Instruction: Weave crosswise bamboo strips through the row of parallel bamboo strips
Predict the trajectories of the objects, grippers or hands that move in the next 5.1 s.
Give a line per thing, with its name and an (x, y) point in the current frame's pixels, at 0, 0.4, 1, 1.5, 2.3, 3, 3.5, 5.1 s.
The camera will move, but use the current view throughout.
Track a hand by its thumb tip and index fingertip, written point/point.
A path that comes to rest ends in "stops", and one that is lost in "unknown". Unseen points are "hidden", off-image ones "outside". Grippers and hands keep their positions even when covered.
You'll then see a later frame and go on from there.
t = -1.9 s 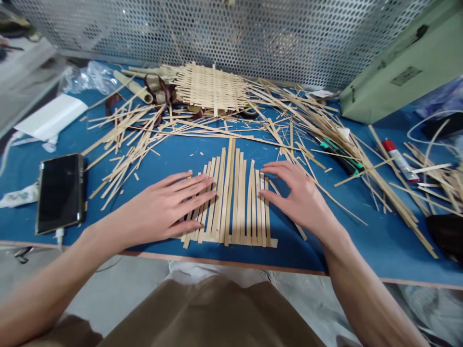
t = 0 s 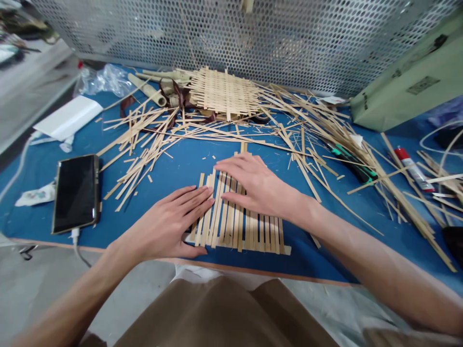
left hand: (208, 243)/(216, 201) (206, 240)/(216, 201) (208, 238)/(215, 201) (218, 249)/(226, 213) (228, 249)/(233, 222) (226, 259)/(235, 225) (227, 265)/(235, 228) (253, 260)/(259, 227)
right hand: (221, 195)/(212, 174) (217, 194)/(209, 176) (219, 192)/(212, 177) (225, 192)/(217, 176) (223, 195)/(218, 178) (269, 192)/(261, 179) (252, 198)/(246, 194) (256, 154)/(248, 143)

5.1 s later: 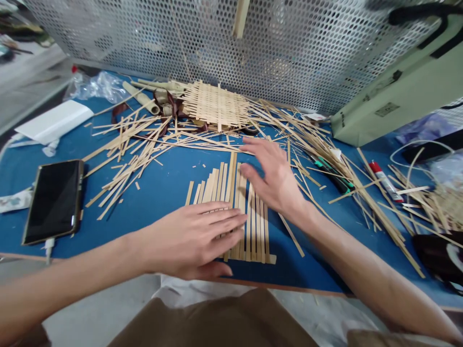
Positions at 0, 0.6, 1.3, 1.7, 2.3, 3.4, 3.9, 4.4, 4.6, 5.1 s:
short flat bamboo strip: (288, 228) (288, 228) (288, 228) (288, 228) (288, 228) (288, 228) (283, 224) (292, 210) (285, 193) (276, 186)
right hand: (242, 164)/(235, 154) (178, 284)/(160, 260) (191, 291)/(179, 299) (273, 211)/(273, 227) (280, 248)/(306, 266) (248, 335)/(268, 310) (281, 210)/(283, 213) (291, 196)/(285, 172) (288, 177)/(288, 157) (287, 175)/(299, 178)

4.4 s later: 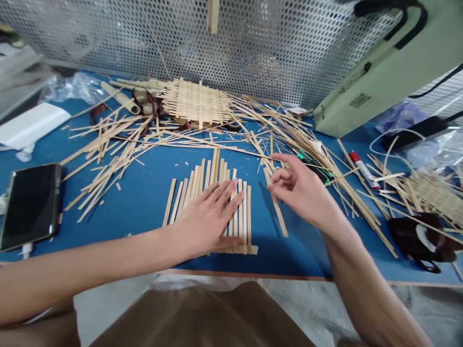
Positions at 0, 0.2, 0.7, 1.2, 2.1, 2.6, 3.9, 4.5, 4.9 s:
short flat bamboo strip: (276, 202) (267, 187) (260, 181) (255, 184) (256, 178) (259, 173) (257, 166) (252, 173) (252, 173)
long flat bamboo strip: (271, 169) (271, 169) (271, 169) (271, 169) (271, 169) (271, 169) (271, 169) (277, 176) (278, 172)
left hand: (240, 238)/(240, 191) (218, 190)/(215, 163) (194, 170)/(199, 165) (202, 188)/(206, 172) (215, 250)/(219, 203) (219, 259)/(230, 207) (231, 262)/(254, 232) stops
right hand: (270, 188)/(264, 166) (263, 170)/(264, 150) (263, 168)/(276, 171) (260, 170)/(273, 174) (268, 173)/(276, 174) (272, 170)/(280, 171) (276, 165)/(277, 168) (285, 179)/(283, 181) (285, 178)/(283, 181)

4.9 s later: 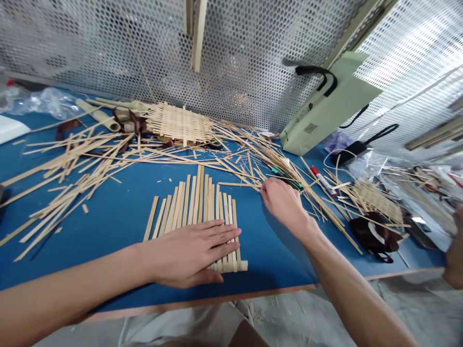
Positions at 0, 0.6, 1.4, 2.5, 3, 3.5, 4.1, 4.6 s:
long flat bamboo strip: (259, 183) (257, 181) (222, 169) (223, 173) (222, 174) (232, 167) (212, 169) (213, 172)
left hand: (224, 282)/(241, 247) (225, 282)/(241, 246) (228, 284)/(241, 247) (224, 284)/(234, 259) unknown
right hand: (265, 190)/(264, 193) (265, 187)/(263, 190) (236, 181)/(239, 184) (248, 184)/(249, 195) (247, 184)/(248, 195) (252, 177)/(253, 184) (225, 169)/(224, 173) (224, 171)/(223, 176)

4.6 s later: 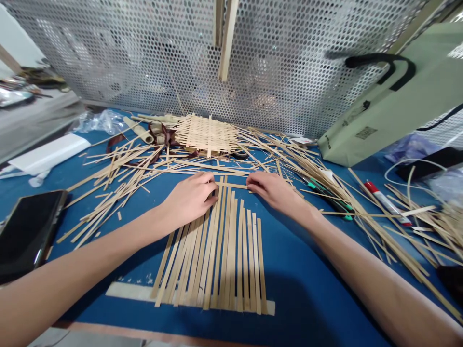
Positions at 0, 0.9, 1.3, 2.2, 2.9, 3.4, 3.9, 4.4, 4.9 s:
long flat bamboo strip: (236, 186) (236, 186) (239, 169) (247, 203) (240, 206) (238, 205) (236, 206) (235, 206) (236, 199)
left hand: (215, 195)/(214, 196) (215, 195)/(216, 189) (213, 193)/(215, 190) (212, 191)/(213, 189) (215, 190)/(215, 187) (216, 229)/(214, 211) (219, 279)/(225, 233) (220, 261)/(227, 225) (219, 200)/(219, 203)
right hand: (247, 184)/(247, 190) (248, 184)/(249, 190) (267, 173)/(265, 179) (277, 207)/(280, 215) (261, 206)/(265, 213) (262, 207)/(266, 213) (262, 208)/(265, 215) (261, 207)/(265, 214) (260, 195)/(265, 201)

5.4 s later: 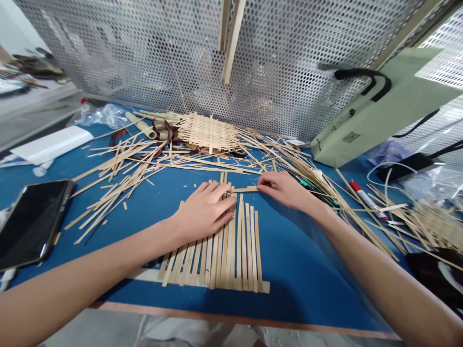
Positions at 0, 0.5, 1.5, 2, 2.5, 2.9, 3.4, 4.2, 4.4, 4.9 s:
long flat bamboo strip: (237, 190) (235, 186) (233, 181) stops
left hand: (231, 210)/(231, 206) (232, 215)/(232, 197) (234, 216)/(232, 196) (233, 216)/(231, 194) (233, 218)/(227, 191) (232, 217)/(228, 189) (232, 218)/(226, 177) (232, 218)/(229, 186) (232, 218)/(230, 187) (232, 220)/(232, 190)
right hand: (256, 186)/(259, 191) (254, 180)/(256, 186) (249, 171)/(251, 176) (249, 172)/(251, 177) (248, 171)/(251, 176) (248, 172)/(251, 176) stops

